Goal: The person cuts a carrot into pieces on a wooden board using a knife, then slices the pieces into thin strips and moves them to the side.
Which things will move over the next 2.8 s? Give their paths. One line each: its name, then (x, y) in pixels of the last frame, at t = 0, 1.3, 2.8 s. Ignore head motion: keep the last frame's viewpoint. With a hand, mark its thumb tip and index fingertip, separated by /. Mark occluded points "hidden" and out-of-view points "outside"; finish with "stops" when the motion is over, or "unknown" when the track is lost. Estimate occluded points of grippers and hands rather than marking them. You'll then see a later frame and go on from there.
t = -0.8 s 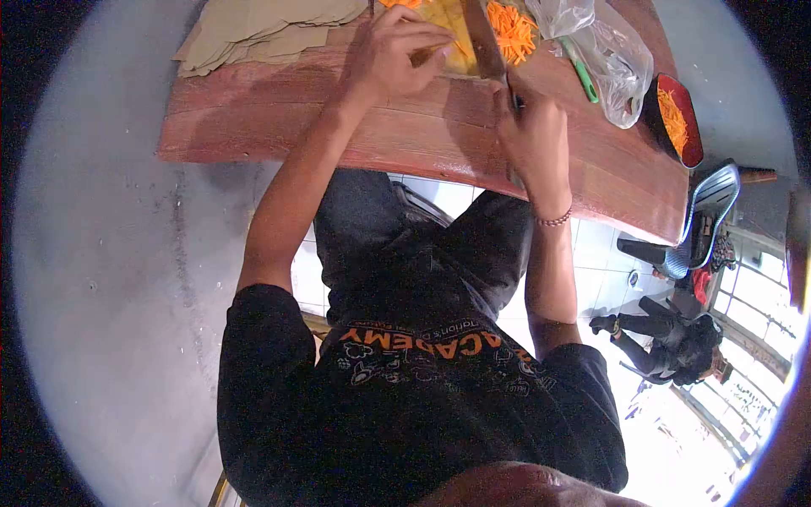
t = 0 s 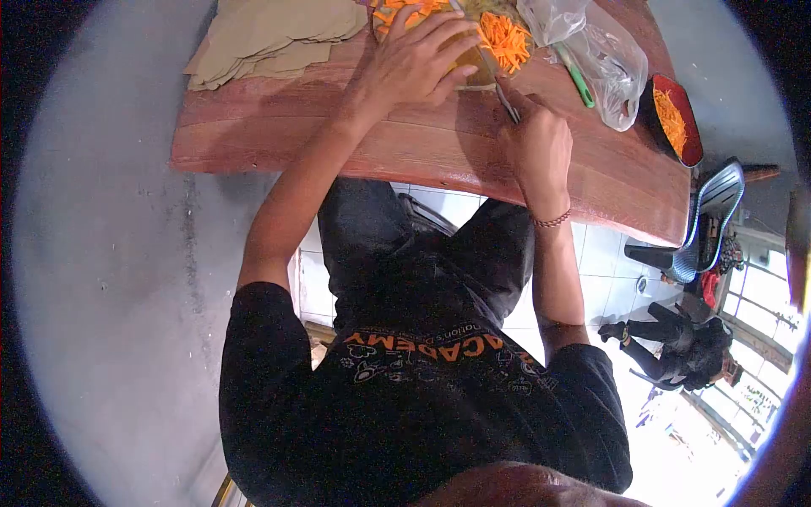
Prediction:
kitchen knife: (493, 79) (514, 60) (526, 51)
pile of carrot slices: (403, 11) (427, 2) (402, 0)
left hand: (471, 67)/(483, 40) (419, 16)/outside (502, 40)/(475, 11)
right hand: (502, 108)/(497, 82) (517, 73)/(517, 65) (531, 66)/(526, 59)

